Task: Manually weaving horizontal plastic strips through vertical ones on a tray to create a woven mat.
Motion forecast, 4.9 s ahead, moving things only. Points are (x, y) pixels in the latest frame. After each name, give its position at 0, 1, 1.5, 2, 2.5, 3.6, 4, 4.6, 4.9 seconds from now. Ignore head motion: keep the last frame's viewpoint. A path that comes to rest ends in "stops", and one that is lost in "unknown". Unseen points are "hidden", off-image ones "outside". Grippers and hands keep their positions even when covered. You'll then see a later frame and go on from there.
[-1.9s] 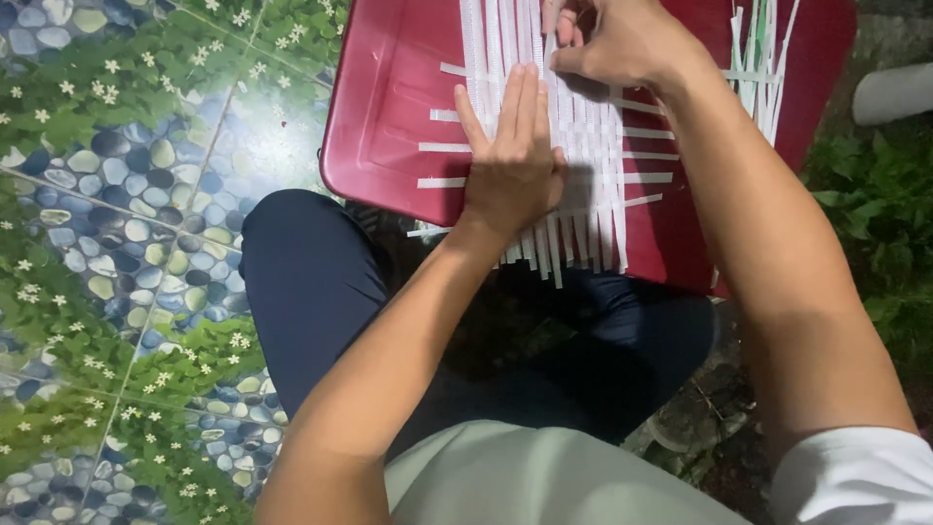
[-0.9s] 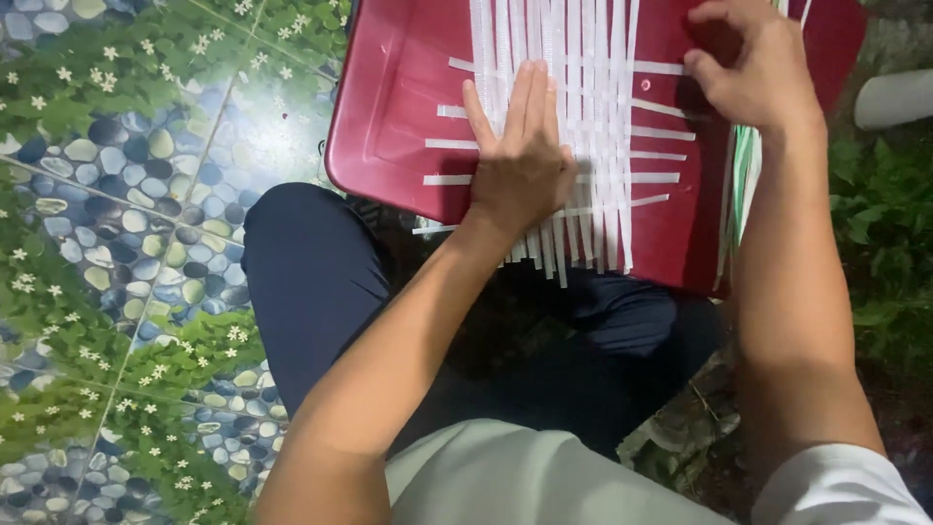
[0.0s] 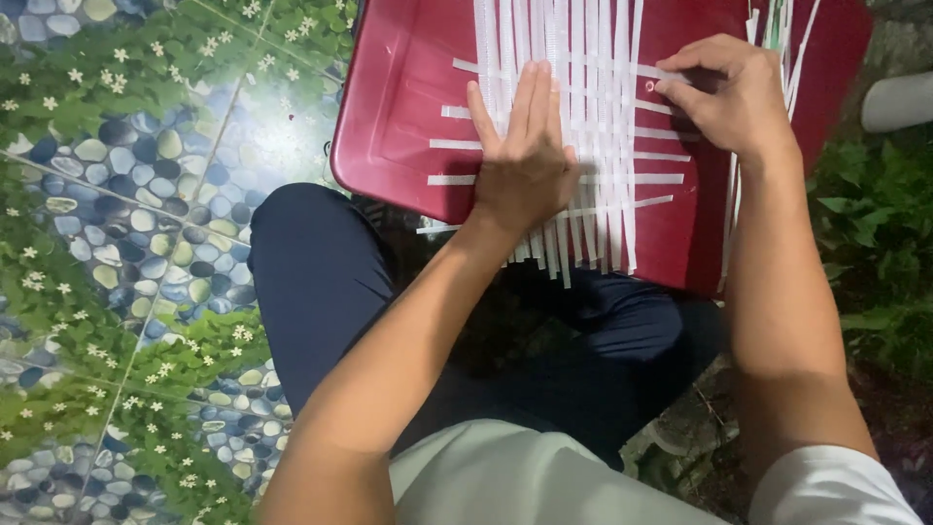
white plastic strip: (665, 74) (703, 81) (727, 85) (727, 85) (727, 85) (727, 85) (661, 69) (658, 63) (655, 50)

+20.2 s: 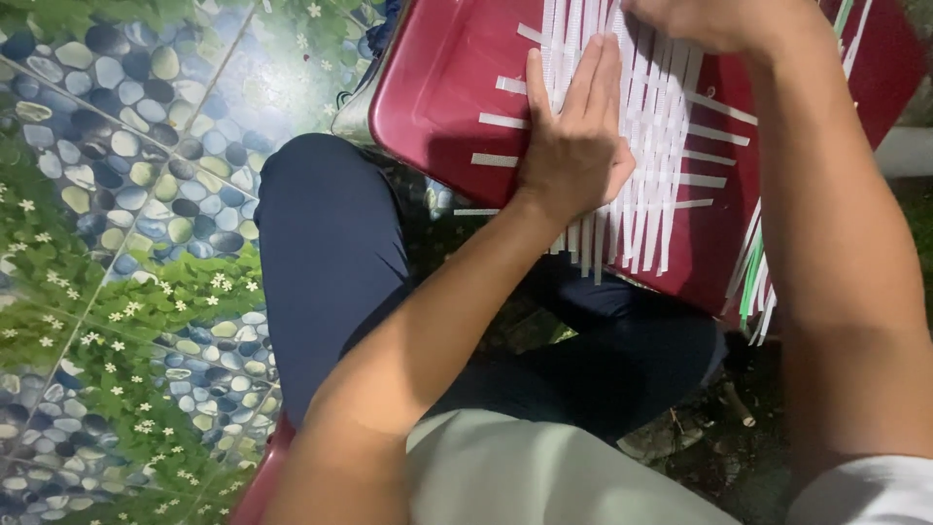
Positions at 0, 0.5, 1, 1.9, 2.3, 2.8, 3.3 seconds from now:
white plastic strip: hidden hidden hidden (745, 12) (745, 12) (715, 16) (724, 31)

